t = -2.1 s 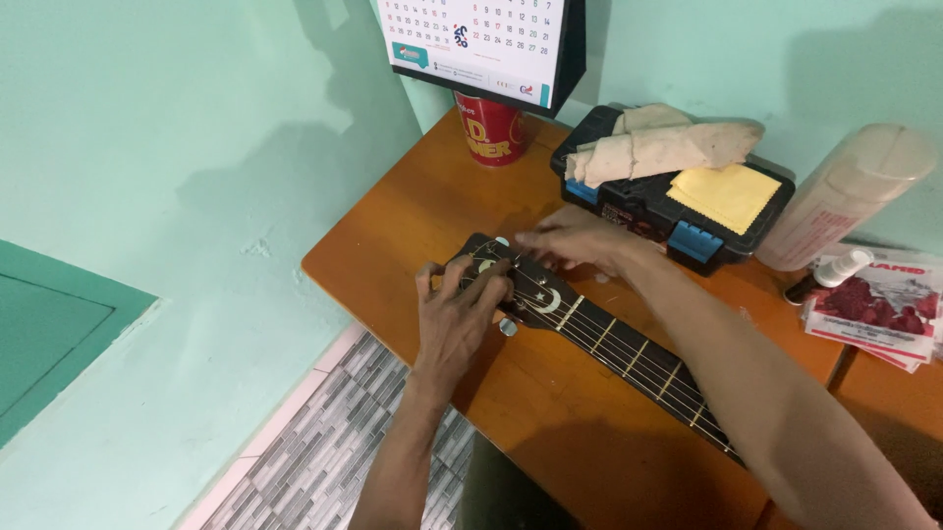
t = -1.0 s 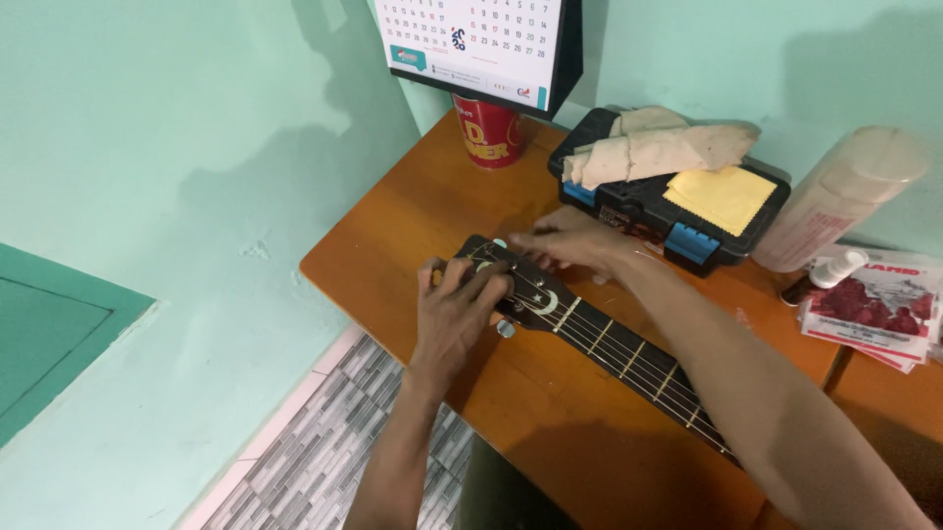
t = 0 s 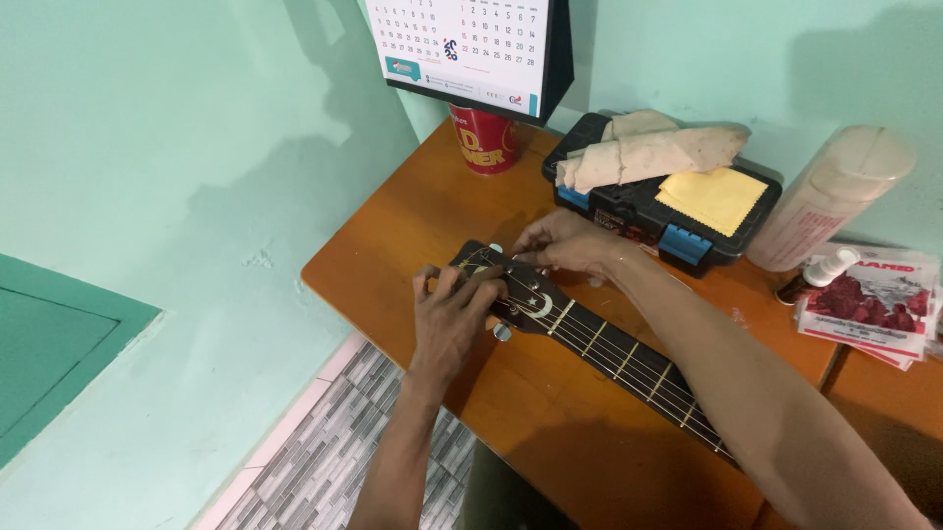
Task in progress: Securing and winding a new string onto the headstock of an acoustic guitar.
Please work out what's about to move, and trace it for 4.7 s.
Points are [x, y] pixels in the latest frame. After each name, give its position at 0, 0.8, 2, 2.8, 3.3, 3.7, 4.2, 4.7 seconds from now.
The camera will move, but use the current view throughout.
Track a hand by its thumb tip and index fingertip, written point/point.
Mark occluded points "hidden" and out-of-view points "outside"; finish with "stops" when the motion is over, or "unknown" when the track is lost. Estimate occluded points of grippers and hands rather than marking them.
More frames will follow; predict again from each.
right hand: [528, 266]/[515, 259] [514, 261]/[517, 256] [537, 265]/[520, 266] [526, 270]/[517, 260] [510, 262]/[511, 264] [521, 271]/[512, 254] [522, 239]/[515, 237] [518, 265]/[517, 257]

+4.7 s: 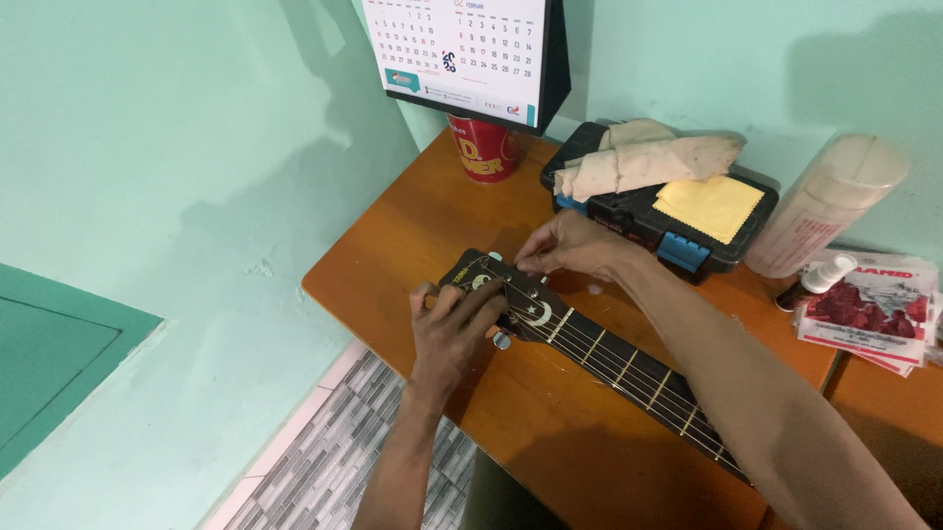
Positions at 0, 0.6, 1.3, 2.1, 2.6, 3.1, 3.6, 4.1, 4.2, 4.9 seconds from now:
right hand: [518, 273]/[517, 265] [547, 274]/[509, 263] [523, 275]/[518, 268] [508, 260]/[495, 245] [506, 287]/[498, 287] [504, 289]/[497, 287] [514, 255]/[523, 264] [510, 270]/[510, 275] [509, 271]/[515, 277] [532, 272]/[511, 272]

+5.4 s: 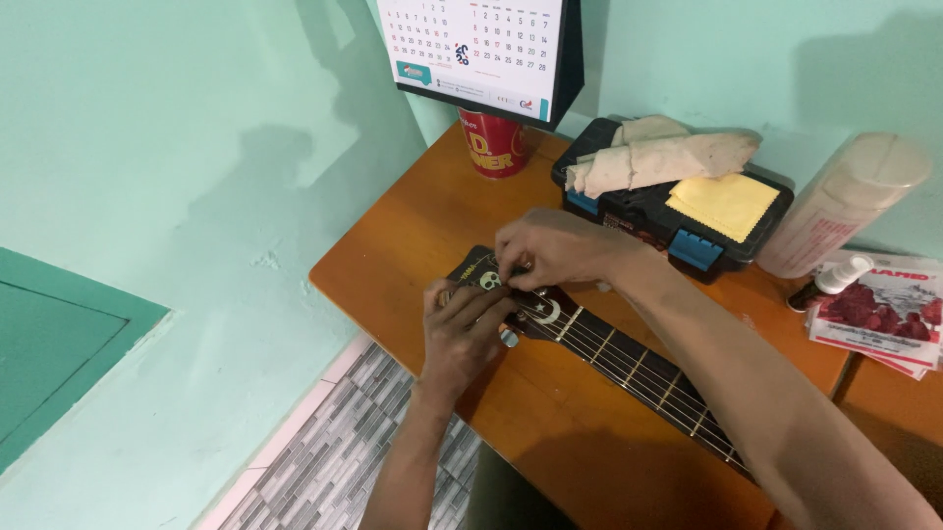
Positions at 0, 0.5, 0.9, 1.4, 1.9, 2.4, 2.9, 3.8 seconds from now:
right hand: [509, 282]/[505, 286] [508, 286]/[503, 286] [505, 274]/[492, 279] [522, 266]/[538, 281] [531, 269]/[521, 271] [538, 271]/[526, 272] [531, 257]/[526, 268] [526, 270]/[521, 278]

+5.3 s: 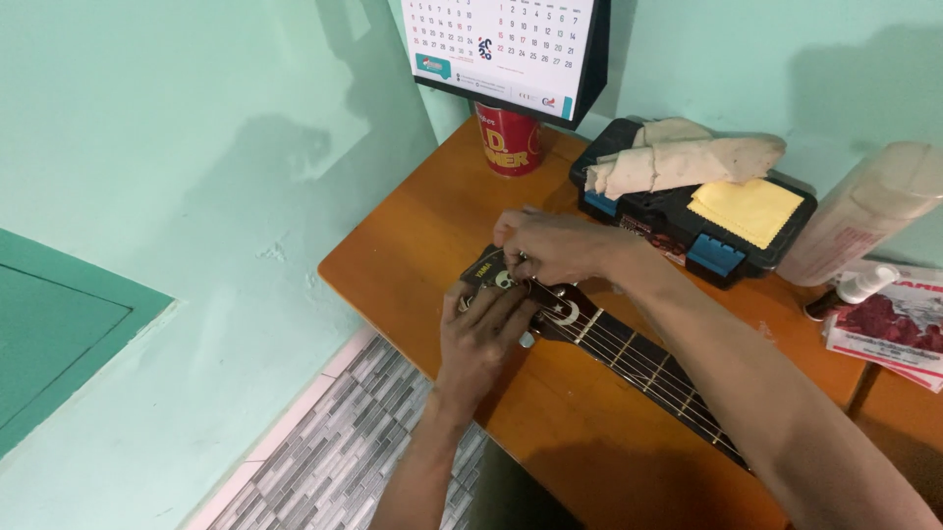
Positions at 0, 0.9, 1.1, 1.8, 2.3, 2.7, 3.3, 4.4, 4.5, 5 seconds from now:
left hand: [527, 298]/[537, 305] [538, 304]/[538, 306] [537, 304]/[537, 306] [533, 293]/[542, 307] [532, 293]/[541, 307] [546, 304]/[542, 306] [537, 293]/[544, 305] [538, 295]/[544, 302] [538, 291]/[543, 301] [532, 289]/[543, 300]
right hand: [523, 270]/[534, 277] [547, 244]/[548, 243] [536, 260]/[545, 278] [536, 263]/[538, 266] [558, 267]/[543, 269] [543, 268]/[539, 271] [560, 267]/[543, 266] [555, 277]/[535, 258] [552, 276]/[531, 252] [539, 244]/[544, 252]

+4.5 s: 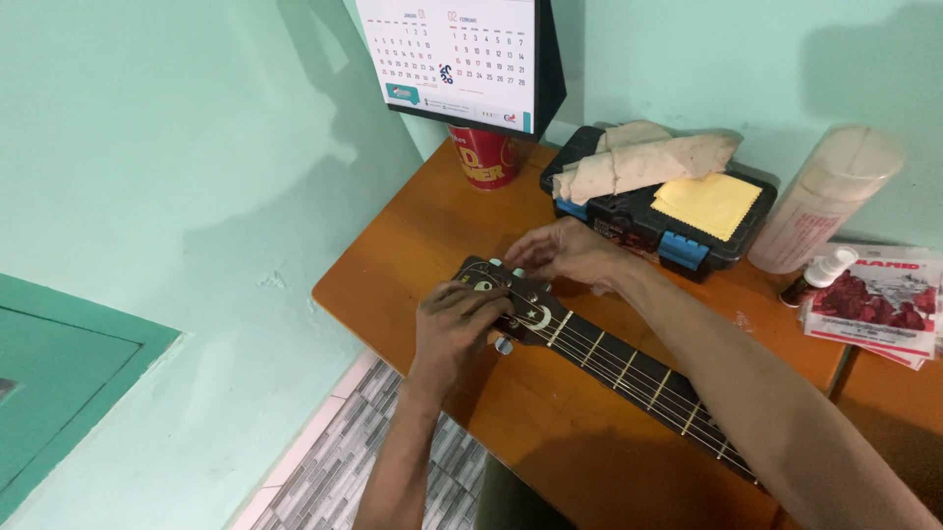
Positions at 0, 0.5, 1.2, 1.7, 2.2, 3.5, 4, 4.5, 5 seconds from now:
right hand: [526, 283]/[504, 261] [510, 253]/[519, 260] [517, 285]/[506, 261] [506, 257]/[510, 260] [519, 282]/[509, 269] [523, 282]/[505, 265] [524, 281]/[514, 278] [512, 277]/[510, 277] [519, 279]/[506, 264]

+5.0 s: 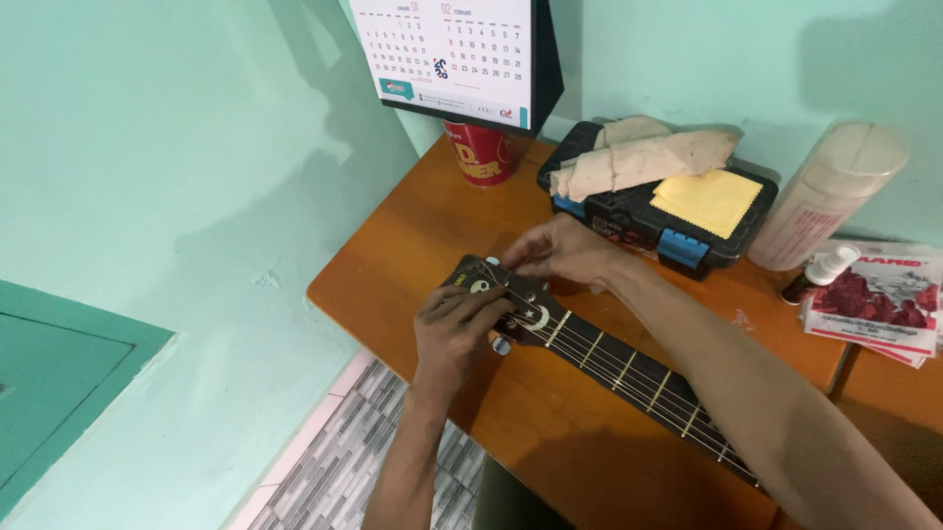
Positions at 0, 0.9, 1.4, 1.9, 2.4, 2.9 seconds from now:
right hand: [516, 278]/[503, 263] [521, 280]/[511, 272] [526, 285]/[504, 271] [511, 269]/[515, 284] [516, 275]/[513, 267] [538, 276]/[499, 258]

